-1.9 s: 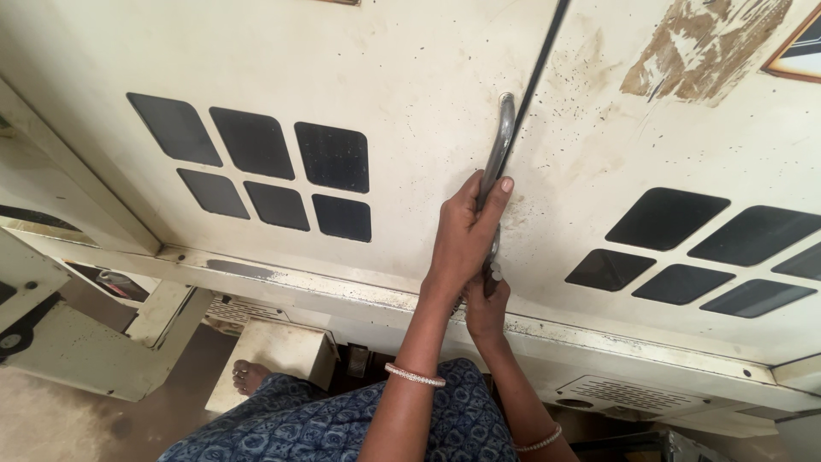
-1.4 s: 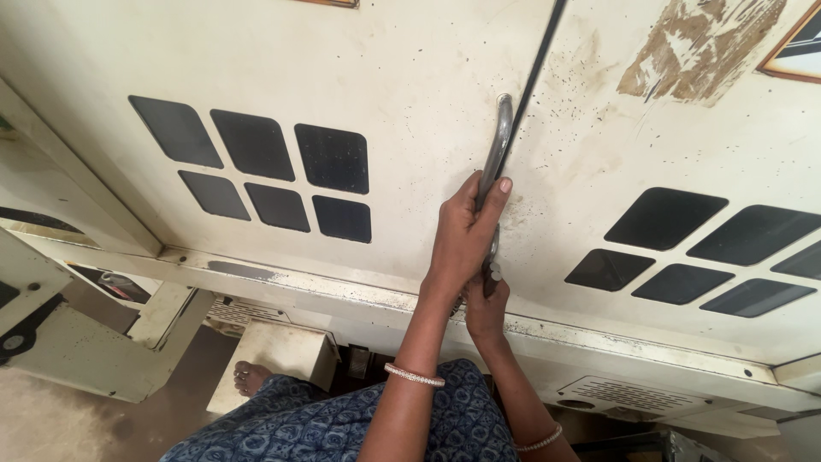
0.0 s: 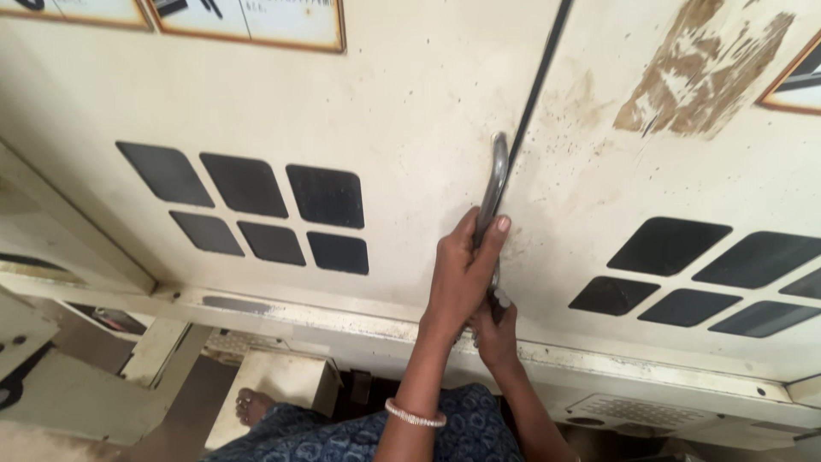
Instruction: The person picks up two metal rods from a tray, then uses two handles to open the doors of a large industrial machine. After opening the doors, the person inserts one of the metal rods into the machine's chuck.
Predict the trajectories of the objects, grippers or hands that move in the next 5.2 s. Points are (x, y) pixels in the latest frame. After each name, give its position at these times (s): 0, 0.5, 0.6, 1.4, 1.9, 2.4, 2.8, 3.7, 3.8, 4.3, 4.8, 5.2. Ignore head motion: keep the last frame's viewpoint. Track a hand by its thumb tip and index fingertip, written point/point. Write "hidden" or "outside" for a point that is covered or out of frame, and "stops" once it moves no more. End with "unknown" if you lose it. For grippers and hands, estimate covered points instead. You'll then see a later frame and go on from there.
cream sliding machine door with long handle: (258, 123) (253, 114) (254, 114) (253, 117) (256, 116) (258, 116) (260, 117) (252, 120) (240, 117) (225, 110) (241, 109) (247, 110)
cream sliding machine door with tape residue: (690, 184) (704, 183) (706, 183) (702, 182) (702, 184) (703, 184) (704, 182) (704, 183) (710, 182) (722, 179) stops
left hand: (506, 220)/(501, 244) (513, 219)/(506, 245) (513, 219)/(506, 245) (509, 222)/(508, 245) (511, 220)/(505, 248) (513, 223)/(511, 242) (514, 221)/(512, 241) (494, 216)/(497, 229) (484, 212)/(484, 232) (473, 209)/(474, 230) (490, 216)/(488, 233) (494, 216)/(489, 234)

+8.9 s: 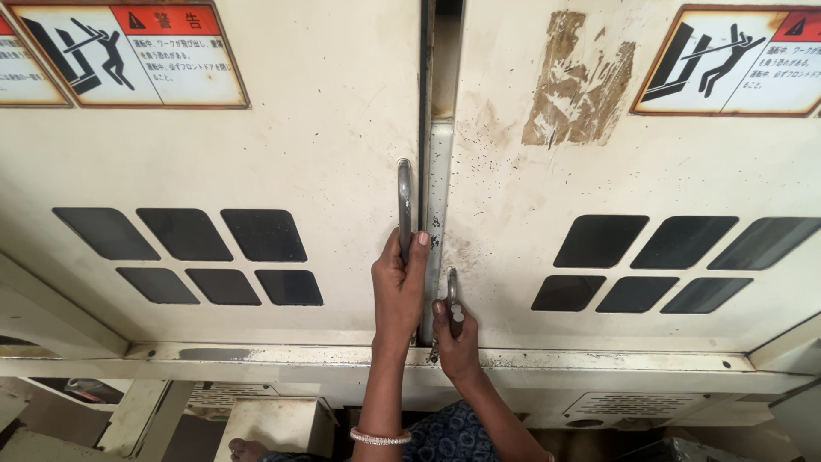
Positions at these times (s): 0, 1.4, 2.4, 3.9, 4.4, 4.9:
cream sliding machine door with long handle: (185, 167) (185, 166) (189, 170) (175, 171) (107, 172) (90, 178)
cream sliding machine door with tape residue: (620, 181) (624, 181) (622, 180) (621, 182) (650, 172) (654, 170)
pair of short metal rods: (453, 321) (455, 320) (455, 322) (454, 326) (480, 322) (486, 321)
left hand: (424, 233)/(428, 251) (426, 234)/(431, 247) (424, 235)/(429, 251) (416, 233)/(421, 252) (351, 227)/(361, 244) (324, 227)/(339, 242)
right hand: (436, 304)/(432, 314) (438, 304)/(435, 318) (438, 304)/(434, 318) (439, 307)/(435, 319) (468, 301)/(465, 318) (477, 297)/(475, 321)

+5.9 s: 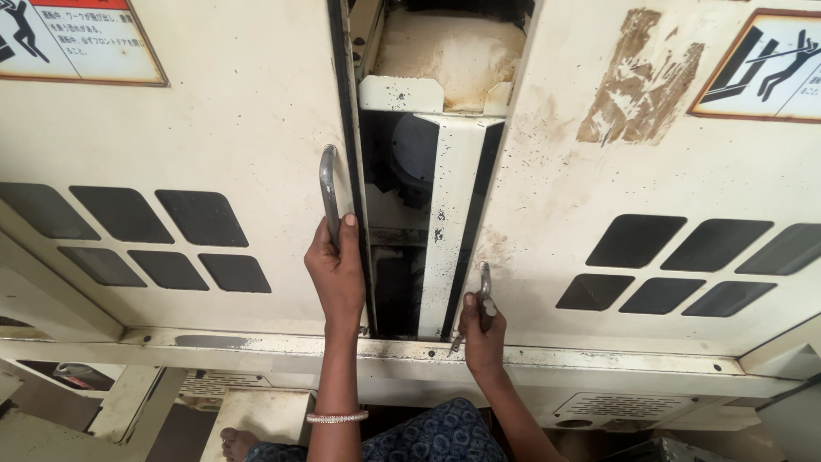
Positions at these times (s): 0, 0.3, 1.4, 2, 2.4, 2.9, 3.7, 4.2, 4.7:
cream sliding machine door with long handle: (121, 145) (118, 143) (32, 141) outside outside outside stops
cream sliding machine door with tape residue: (655, 181) (646, 180) (718, 207) (621, 310) hidden hidden hidden hidden hidden
pair of short metal rods: (480, 320) (469, 320) (572, 329) (434, 349) (296, 215) (279, 170) (274, 176) (283, 172) (286, 171)
left hand: (349, 216)/(360, 233) (346, 212)/(354, 239) (208, 210)/(223, 234) (143, 213)/(164, 232) (95, 214)/(123, 233) (82, 206)/(107, 227) (77, 202)/(103, 219) (72, 200)/(98, 218) (77, 194)/(106, 213)
right hand: (468, 296)/(466, 318) (460, 295)/(456, 314) (583, 301)/(567, 311) (438, 317)/(431, 324) (286, 179)/(278, 186) (299, 138)/(284, 140) (274, 135)/(276, 145) (273, 151)/(283, 151) (273, 144)/(277, 142)

